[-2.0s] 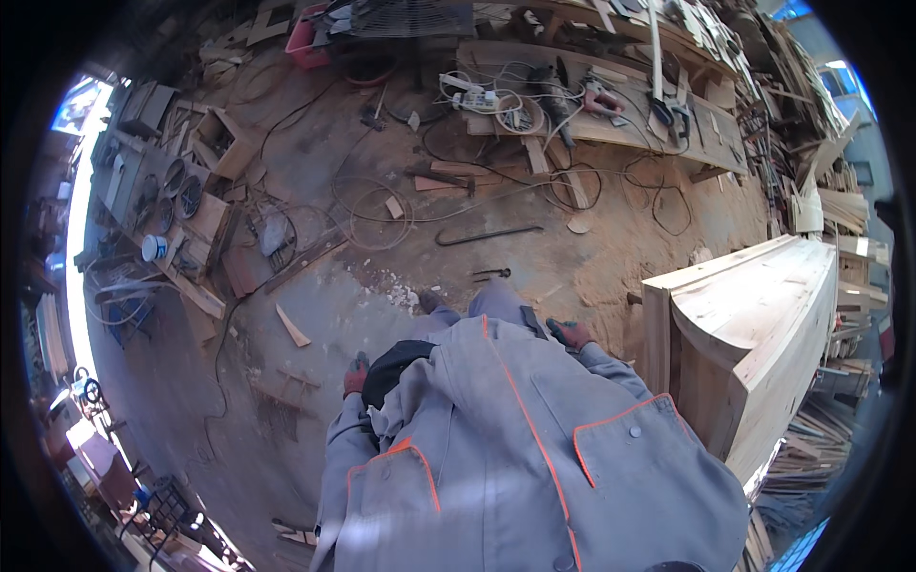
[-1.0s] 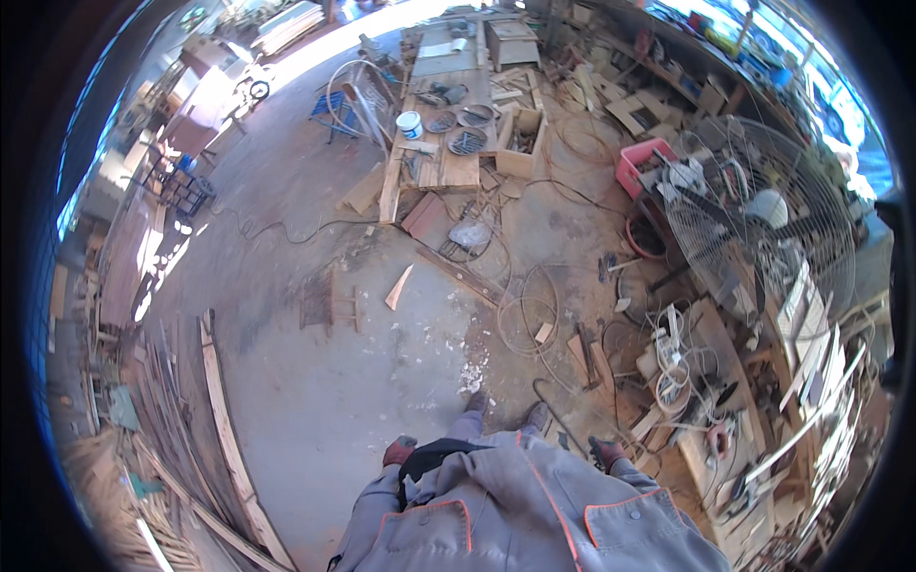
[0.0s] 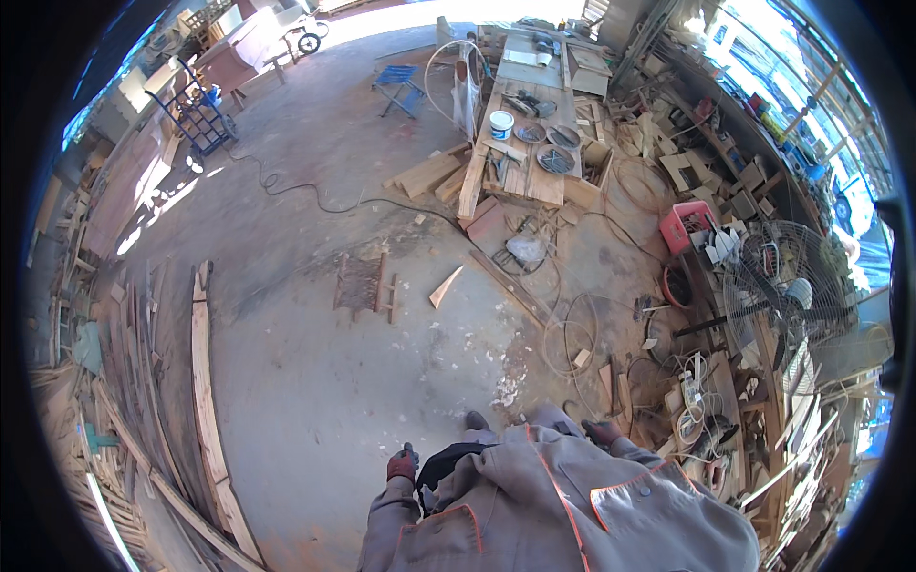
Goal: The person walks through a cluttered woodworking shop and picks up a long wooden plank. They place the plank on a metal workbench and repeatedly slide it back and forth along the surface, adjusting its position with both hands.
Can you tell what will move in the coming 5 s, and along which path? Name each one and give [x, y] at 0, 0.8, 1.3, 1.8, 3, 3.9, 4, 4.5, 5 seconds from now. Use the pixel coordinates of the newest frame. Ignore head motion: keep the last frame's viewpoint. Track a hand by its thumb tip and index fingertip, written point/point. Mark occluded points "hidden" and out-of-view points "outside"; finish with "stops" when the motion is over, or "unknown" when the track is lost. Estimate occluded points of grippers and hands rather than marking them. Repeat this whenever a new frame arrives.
left hand: [409, 441]/[417, 455] [347, 461]/[354, 475] [295, 414]/[302, 426] [227, 365]/[233, 375] [208, 243]/[208, 251] [225, 163]/[223, 171] [229, 155]/[226, 164] [253, 121]/[250, 127] [289, 106]/[290, 108]
right hand: [583, 422]/[590, 433] [446, 315]/[469, 324] [402, 285]/[427, 293] [340, 299]/[364, 308] [290, 187]/[302, 199] [283, 149]/[289, 163] [288, 137]/[293, 151] [308, 127]/[305, 140] [257, 182]/[252, 197]

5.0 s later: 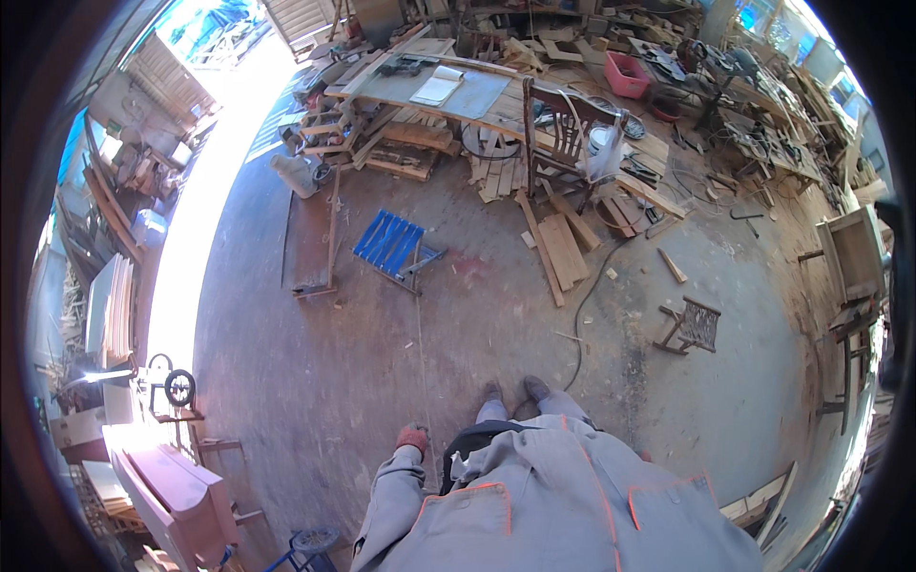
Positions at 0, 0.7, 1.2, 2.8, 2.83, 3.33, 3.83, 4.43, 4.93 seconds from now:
left hand: [422, 428]/[424, 428] [480, 369]/[466, 378] [608, 386]/[591, 379] [788, 388]/[780, 381] [790, 388]/[782, 382] [813, 389]/[806, 385] [836, 396]/[833, 394] [841, 413]/[840, 411] [848, 426]/[847, 426]
right hand: [620, 451]/[633, 455] [593, 481]/[592, 490] [622, 496]/[608, 505] [759, 492]/[747, 497] [767, 491]/[756, 496] [799, 480]/[789, 485] [804, 473]/[796, 476] [824, 487]/[817, 490] [829, 487]/[824, 489]

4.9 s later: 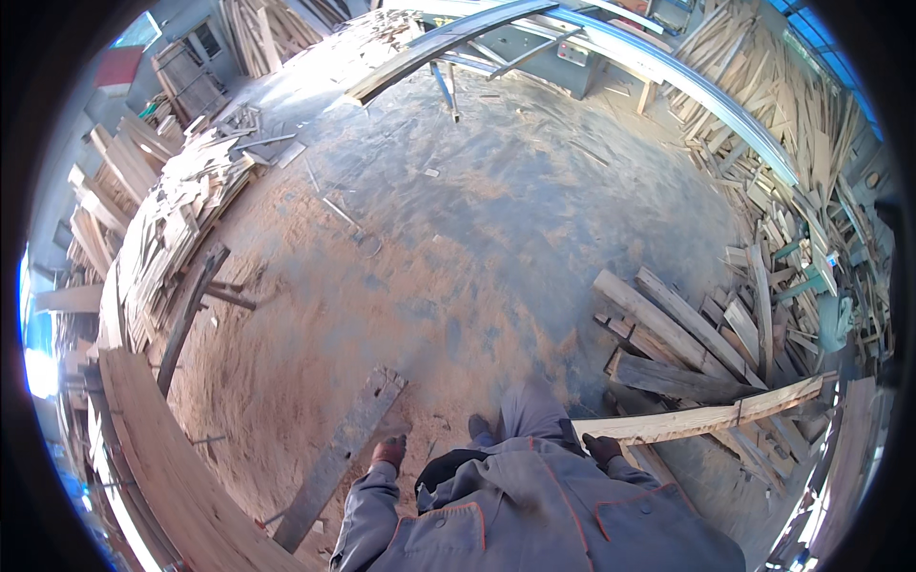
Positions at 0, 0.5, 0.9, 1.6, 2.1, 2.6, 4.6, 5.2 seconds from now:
left hand: [402, 445]/[400, 442] [398, 341]/[395, 342] [424, 247]/[418, 247] [531, 104]/[524, 111] [605, 109]/[591, 110] [657, 115]/[648, 116] [701, 132]/[699, 140] [668, 125]/[669, 134]
right hand: [583, 438]/[591, 450] [558, 310]/[568, 328] [571, 217]/[577, 236] [619, 209]/[609, 222] [686, 169]/[681, 174] [707, 190]/[702, 190] [773, 134]/[769, 133] [711, 80]/[708, 83]

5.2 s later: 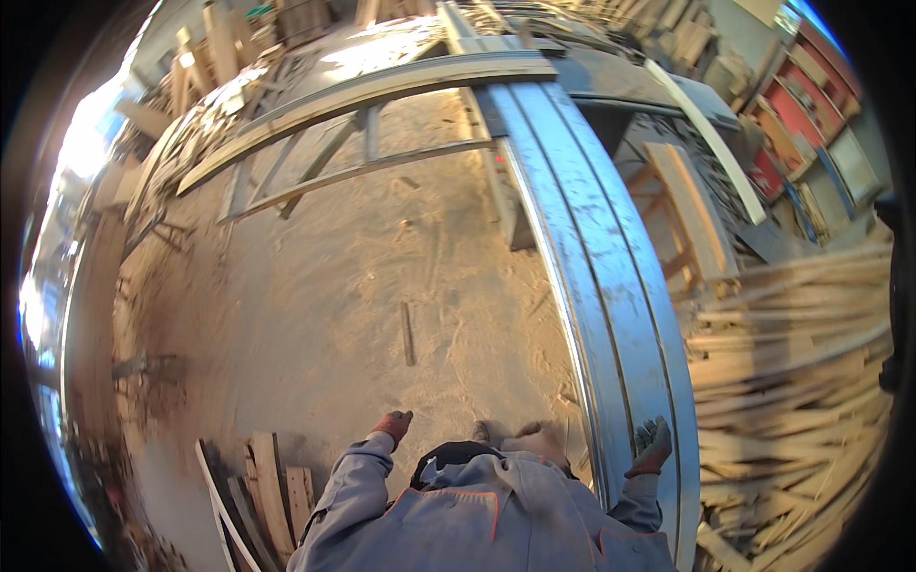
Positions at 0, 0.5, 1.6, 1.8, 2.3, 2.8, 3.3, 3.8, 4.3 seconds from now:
long wooden plank with a black band: [361, 96] [361, 96] [361, 96] [361, 96] [361, 96] [361, 96] [361, 96] [361, 96] [317, 152]
left hand: [410, 414]/[405, 423] [397, 433]/[400, 446] [351, 301]/[358, 309] [378, 302]/[383, 320] [353, 268]/[361, 277] [314, 169]/[320, 176] [302, 144]/[311, 149] [306, 163]/[319, 167] [297, 174]/[310, 178]
right hand: [665, 423]/[660, 417] [549, 232]/[545, 238] [456, 90]/[452, 109] [444, 88]/[441, 107] [439, 102]/[437, 110] [449, 109]/[442, 122] [445, 104]/[439, 122] [441, 99]/[447, 100] [450, 124]/[451, 123]

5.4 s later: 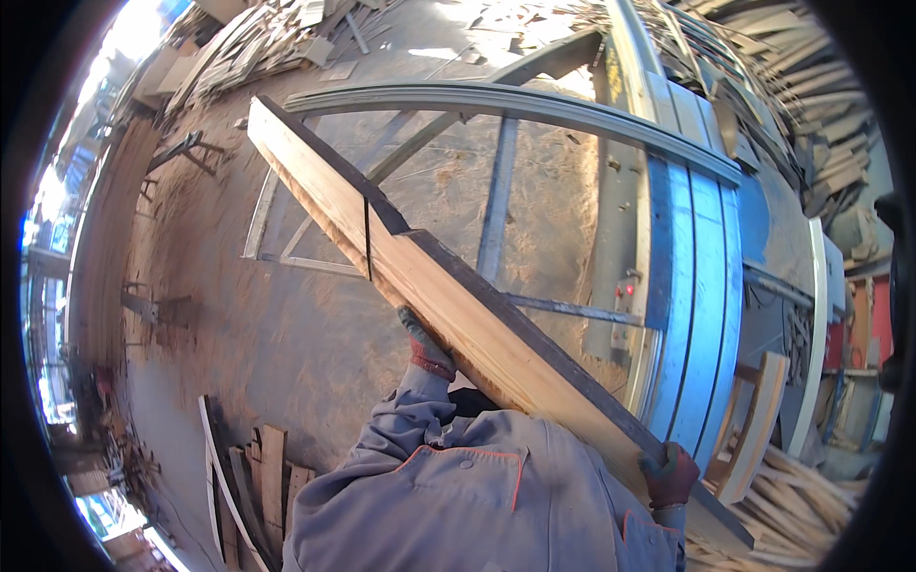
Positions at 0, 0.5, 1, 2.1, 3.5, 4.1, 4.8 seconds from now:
long wooden plank with a black band: [461, 317] [561, 430] [597, 546] [700, 536] [761, 510] [762, 491] [764, 488]
left hand: [400, 309]/[427, 293] [470, 332]/[497, 321] [539, 359]/[552, 344] [632, 458]/[628, 452] [719, 462]/[711, 442] [721, 438]/[710, 416] [726, 427]/[712, 406]
right hand: [635, 460]/[662, 453] [582, 556]/[600, 562] outside outside outside outside outside

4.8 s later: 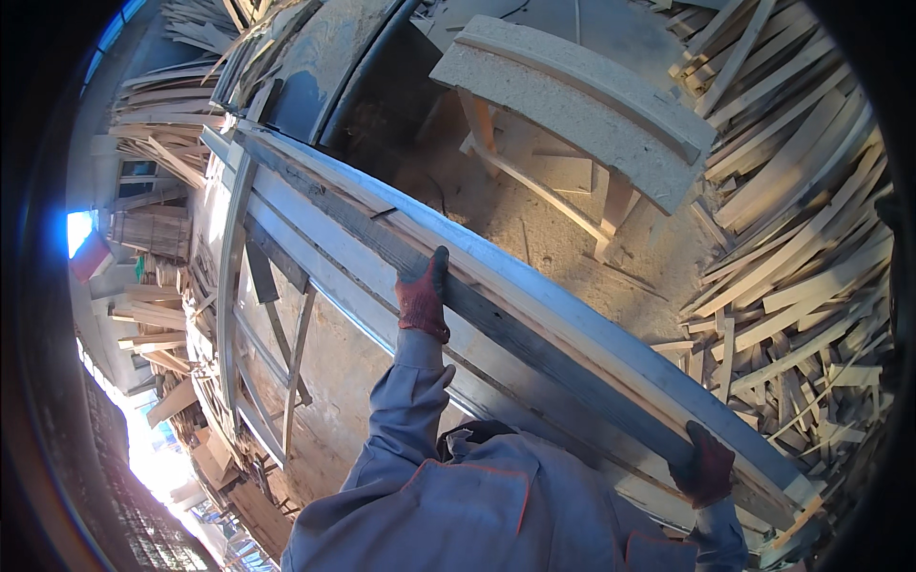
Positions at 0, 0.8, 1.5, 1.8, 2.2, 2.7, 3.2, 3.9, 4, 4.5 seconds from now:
long wooden plank with a black band: [461, 286] [459, 277] [453, 273] [448, 270] [442, 266] [438, 263] [431, 258] [439, 284] [441, 285] [451, 279]
left hand: [442, 251]/[424, 253] [444, 243]/[428, 248] [434, 244]/[417, 242] [431, 240]/[416, 238] [424, 233]/[410, 234] [418, 228]/[406, 230] [411, 251]/[410, 260] [413, 296]/[425, 292] [413, 303]/[410, 299] [433, 301]/[409, 297]
right hand: [677, 463]/[694, 430] [681, 462]/[700, 422] [679, 457]/[692, 418] [675, 452]/[685, 415] [664, 445]/[675, 406] [654, 434]/[665, 395] [641, 439]/[657, 409] [610, 455]/[637, 428] [606, 454]/[636, 424] [629, 414]/[662, 386]

